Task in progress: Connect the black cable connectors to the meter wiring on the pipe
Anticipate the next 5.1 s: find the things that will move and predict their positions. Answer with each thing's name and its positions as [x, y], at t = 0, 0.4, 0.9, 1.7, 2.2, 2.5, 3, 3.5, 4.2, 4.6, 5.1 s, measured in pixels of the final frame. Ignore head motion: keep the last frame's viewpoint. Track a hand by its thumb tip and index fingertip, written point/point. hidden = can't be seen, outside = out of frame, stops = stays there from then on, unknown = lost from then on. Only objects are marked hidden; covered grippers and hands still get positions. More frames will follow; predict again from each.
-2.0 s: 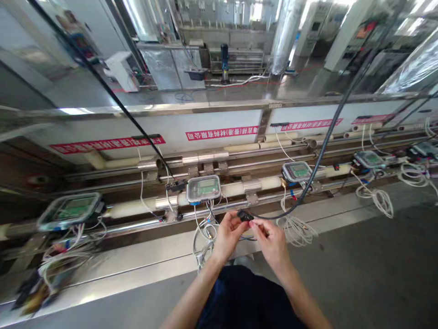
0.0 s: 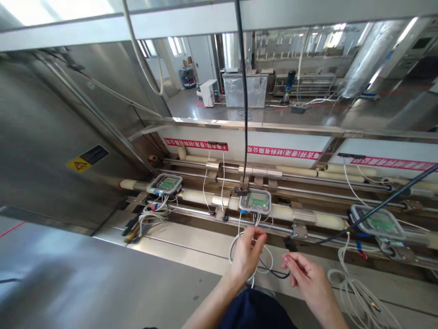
black connector on white cable: [225, 218] [227, 217] [223, 211] [218, 206] [220, 207] [220, 207] [219, 208] [220, 209] [225, 209] stops
short black jumper wire: [276, 273] [262, 266] [251, 258] [239, 253] stops
left hand: [261, 235]/[262, 236] [225, 224]/[229, 214] [218, 210]/[222, 209] [213, 205]/[213, 205] [213, 208]/[214, 204] [213, 208]/[213, 204] [212, 209]/[211, 206] [212, 211]/[213, 207] [219, 211]/[217, 205] stops
right hand: [285, 257]/[280, 261] [263, 241]/[261, 243] [236, 223]/[238, 227] [217, 211]/[218, 216] [217, 212]/[217, 216] [217, 212]/[216, 216] [216, 213]/[216, 217] [216, 212]/[215, 216] [224, 211]/[224, 215] stops

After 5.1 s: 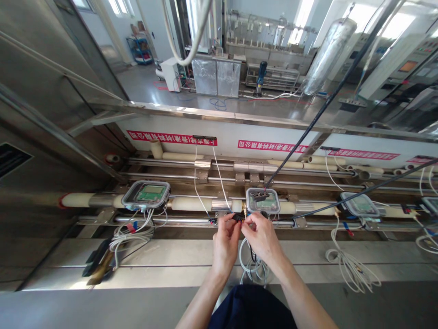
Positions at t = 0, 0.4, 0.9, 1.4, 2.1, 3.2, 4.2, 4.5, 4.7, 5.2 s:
black connector on white cable: [237, 218] [238, 218] [250, 216] stops
short black jumper wire: [253, 258] [257, 257] [270, 244] stops
short dark jumper wire: hidden hidden hidden hidden [171, 253] [203, 247] [168, 266] [166, 267] [167, 268] [178, 256]
left hand: [239, 224]/[233, 218] [241, 225]/[235, 220] [235, 242]/[226, 234] [157, 264]/[158, 254] [167, 245]/[175, 242] [191, 258]/[186, 266] [180, 242]/[178, 249] [177, 244]/[181, 243] [178, 246]/[181, 245] [182, 238]/[183, 240]
right hand: [245, 224]/[244, 229] [260, 241]/[255, 243] [270, 272]/[265, 277] [230, 280]/[229, 285] [172, 261]/[169, 265] [222, 250]/[220, 257] [182, 253]/[179, 253] [179, 251]/[177, 257] [178, 251]/[176, 261] [186, 245]/[188, 249]

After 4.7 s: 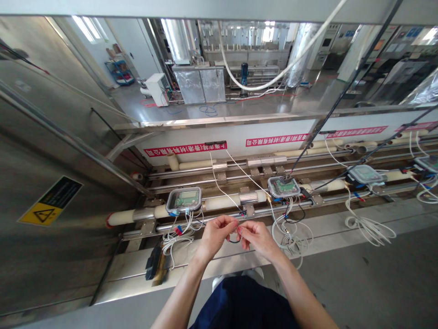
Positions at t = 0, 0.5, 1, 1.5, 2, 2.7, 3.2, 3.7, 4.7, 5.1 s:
black connector on black cable: [287, 181] [287, 181] [287, 181] [234, 183] [216, 187] [216, 188] [215, 189] [215, 189] [217, 192] [219, 191]
short dark jumper wire: [234, 241] [238, 232] [242, 220] [244, 208] [222, 198] [222, 195] hidden hidden hidden hidden
left hand: [239, 223]/[237, 225] [239, 217]/[238, 221] [280, 191]/[278, 173] [235, 189]/[232, 181] [216, 195]/[211, 188] [215, 194]/[212, 187] [213, 195]/[211, 187] [212, 195]/[213, 187] [216, 200]/[215, 189] [216, 200]/[216, 190]
right hand: [238, 228]/[237, 237] [242, 223]/[242, 228] [250, 221]/[250, 228] [248, 211]/[246, 217] [223, 201]/[224, 206] [222, 196]/[224, 203] [221, 197]/[223, 203] [220, 198]/[223, 204] stops

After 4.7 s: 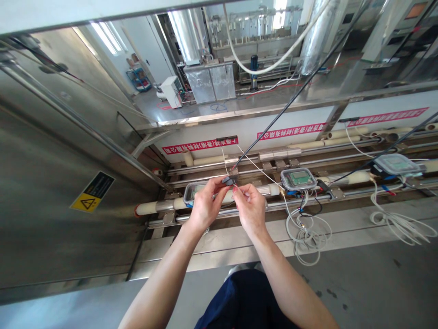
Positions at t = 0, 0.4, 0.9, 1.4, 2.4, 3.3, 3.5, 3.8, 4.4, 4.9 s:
black connector on black cable: [229, 182] [231, 182] [231, 182] [235, 182] [244, 189] [259, 189] [259, 189] [259, 188] [254, 185] [254, 186]
left hand: [228, 189]/[227, 179] [228, 190]/[227, 180] [233, 188]/[230, 179] [237, 189]/[230, 183] [242, 195]/[239, 186] [261, 205]/[254, 209] [261, 205]/[255, 209] [252, 203]/[251, 202] [234, 194]/[234, 191] [234, 194]/[234, 192]
right hand: [235, 188]/[237, 194] [234, 189]/[238, 195] [239, 190]/[239, 195] [241, 192]/[242, 198] [245, 195]/[245, 199] [258, 204]/[262, 202] [257, 204]/[262, 201] [257, 203]/[258, 199] [252, 199]/[254, 195] [248, 201]/[245, 199]

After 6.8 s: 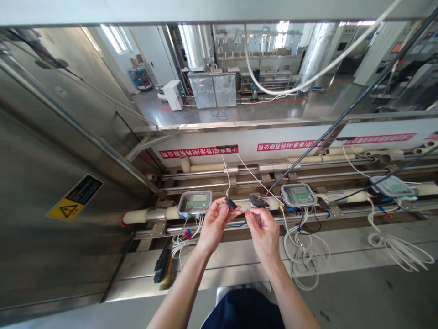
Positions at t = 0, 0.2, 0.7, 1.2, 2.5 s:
black connector on white cable: [231, 203] [233, 204] [235, 206] [236, 205] [241, 208]
left hand: [229, 207]/[229, 202] [235, 208]/[229, 206] [237, 211]/[230, 209] [237, 210]/[231, 209] [240, 214]/[238, 212]

